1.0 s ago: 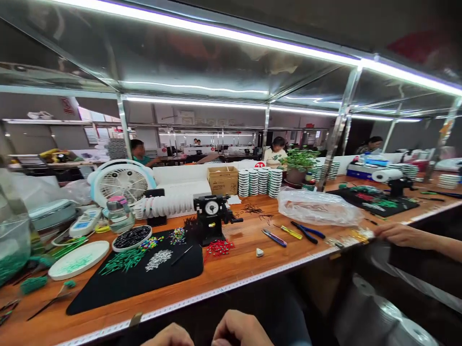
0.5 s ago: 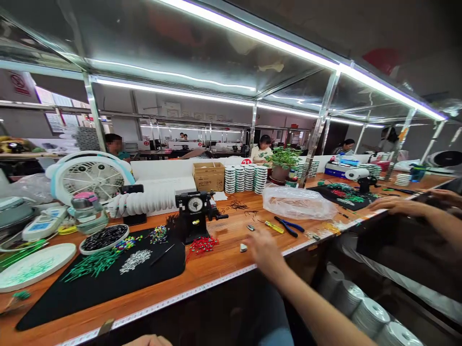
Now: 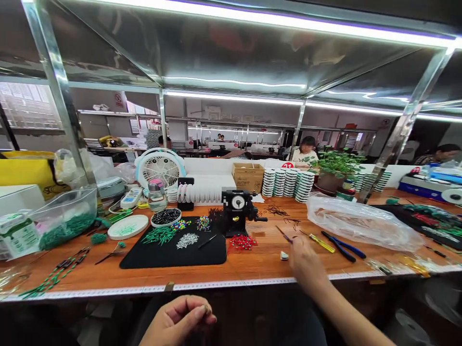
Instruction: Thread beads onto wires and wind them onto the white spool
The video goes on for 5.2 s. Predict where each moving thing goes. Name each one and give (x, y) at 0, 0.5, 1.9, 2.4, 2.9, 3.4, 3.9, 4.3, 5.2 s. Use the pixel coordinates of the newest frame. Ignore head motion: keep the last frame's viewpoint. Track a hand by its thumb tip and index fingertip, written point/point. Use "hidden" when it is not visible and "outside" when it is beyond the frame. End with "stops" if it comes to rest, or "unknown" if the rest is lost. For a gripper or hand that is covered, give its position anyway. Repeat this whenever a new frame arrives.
blue-handled thread snips: (287, 236) (217, 315) (300, 236) (315, 243) stops
thin dark wire: hidden hidden hidden hidden hidden hidden hidden (215, 233) (217, 284)
right hand: (294, 248)/(287, 250) (226, 314)/(211, 345) (301, 235)/(299, 238) (275, 268)/(273, 267) (287, 243)/(287, 245) (243, 270)/(241, 271) (251, 249)/(252, 257) (250, 250)/(249, 260) (232, 283)/(229, 293)

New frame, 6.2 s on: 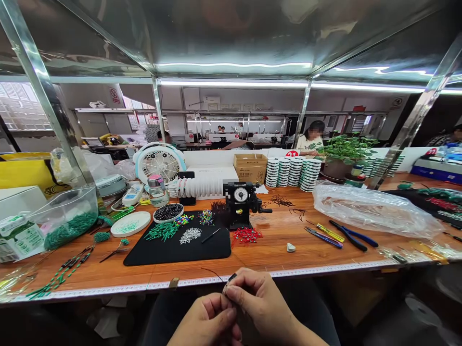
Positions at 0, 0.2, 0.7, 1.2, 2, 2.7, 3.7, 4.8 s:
thin dark wire: (217, 275) (217, 272) (216, 274) (217, 275) (220, 273) (221, 274) (220, 280) (229, 278)
left hand: (239, 303)/(236, 320) (228, 285)/(226, 295) (225, 283)/(227, 289) (225, 283)/(222, 295) (230, 286)/(225, 315) (231, 289)/(227, 314) (230, 292)/(225, 320) (229, 315)/(219, 338)
right hand: (228, 286)/(230, 297) (235, 270)/(237, 282) (230, 293)/(233, 310) (233, 301)/(230, 313) (232, 287)/(238, 308) (236, 293)/(243, 310) (229, 297)/(234, 319) (226, 310)/(228, 313)

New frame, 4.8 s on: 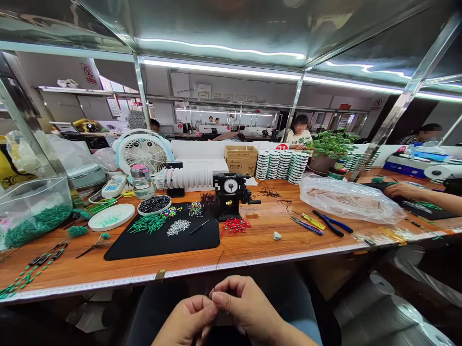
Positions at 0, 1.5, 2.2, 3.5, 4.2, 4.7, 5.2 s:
thin dark wire: (217, 268) (268, 287) (267, 288) (242, 253) (242, 254) (242, 257) (243, 258)
small red bead piece: hidden hidden (234, 225) (220, 288) hidden hidden hidden
left hand: (216, 303)/(206, 326) (233, 237)/(232, 242) (235, 227)/(234, 232) (236, 270)/(228, 277) (231, 271)/(231, 281) (231, 275)/(232, 284) (233, 275)/(237, 280)
right hand: (214, 299)/(216, 301) (265, 292)/(271, 303) (264, 293)/(270, 305) (235, 270)/(238, 281) (235, 265)/(236, 275) (236, 263)/(236, 275) (231, 267)/(227, 282)

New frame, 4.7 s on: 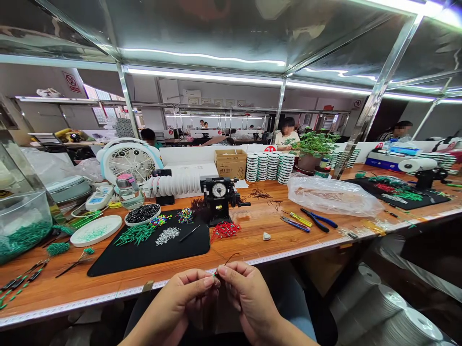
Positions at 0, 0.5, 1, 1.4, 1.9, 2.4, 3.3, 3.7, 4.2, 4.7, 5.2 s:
thin dark wire: (227, 260) (228, 261) (199, 256) (191, 261) (223, 250) (220, 250) (221, 249) (220, 248) (220, 244) (217, 247) (213, 256)
left hand: (216, 280)/(217, 289) (219, 280)/(223, 285) (193, 271)/(192, 271) (191, 273)/(189, 273) (216, 264)/(214, 266) (217, 260)/(214, 262) (217, 257)/(214, 257) (218, 257)/(215, 258) (216, 254)/(214, 254) (217, 255)/(213, 260) (217, 257)/(215, 266)
right hand: (221, 267)/(222, 279) (216, 272)/(214, 287) (232, 273)/(229, 259) (236, 270)/(235, 284) (206, 312)/(207, 322) (227, 236)/(228, 250) (223, 237)/(226, 249) (221, 237)/(225, 249) (226, 241)/(226, 243) (225, 246)/(222, 248) (213, 249)/(215, 262)

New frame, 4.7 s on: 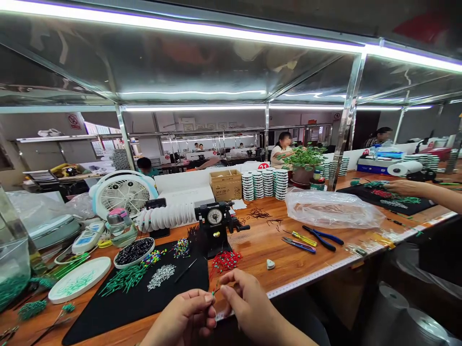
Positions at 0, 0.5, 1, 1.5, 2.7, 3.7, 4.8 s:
thin dark wire: (217, 286) (213, 299) (209, 286) hidden hidden (200, 274) (199, 268)
left hand: (217, 297)/(212, 305) (217, 300)/(216, 312) (210, 293)/(211, 305) (202, 285)/(216, 281) (198, 287)/(213, 283) (197, 280)/(200, 287) (192, 272)/(193, 283)
right hand: (226, 285)/(223, 287) (212, 290)/(215, 307) (216, 308)/(209, 307) (213, 264)/(210, 270) (206, 261)/(203, 267) (204, 258)/(205, 262) (194, 289)/(195, 297)

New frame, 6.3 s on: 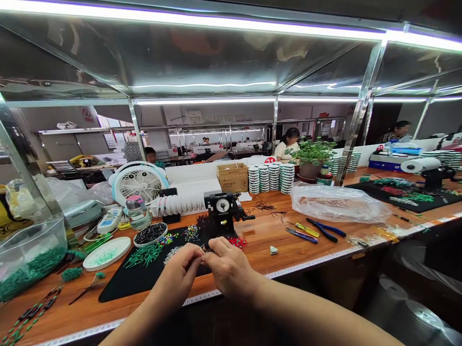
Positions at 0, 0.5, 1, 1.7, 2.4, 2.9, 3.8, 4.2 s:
thin dark wire: (204, 250) (206, 249) (209, 248) (210, 250) (213, 247) (213, 247) (215, 256) (216, 256)
left hand: (205, 255)/(206, 262) (205, 260)/(219, 255) (206, 254)/(212, 253) (213, 253)/(212, 250) (211, 249)/(212, 248) (212, 249)/(211, 248) (214, 252)/(212, 252) (215, 259)/(217, 263)
right hand: (209, 261)/(204, 265) (208, 241)/(209, 246) (212, 251)/(210, 255) (214, 250)/(210, 256) (214, 248)/(210, 252) (214, 250)/(209, 254) (217, 257)/(218, 264) (219, 254)/(219, 262)

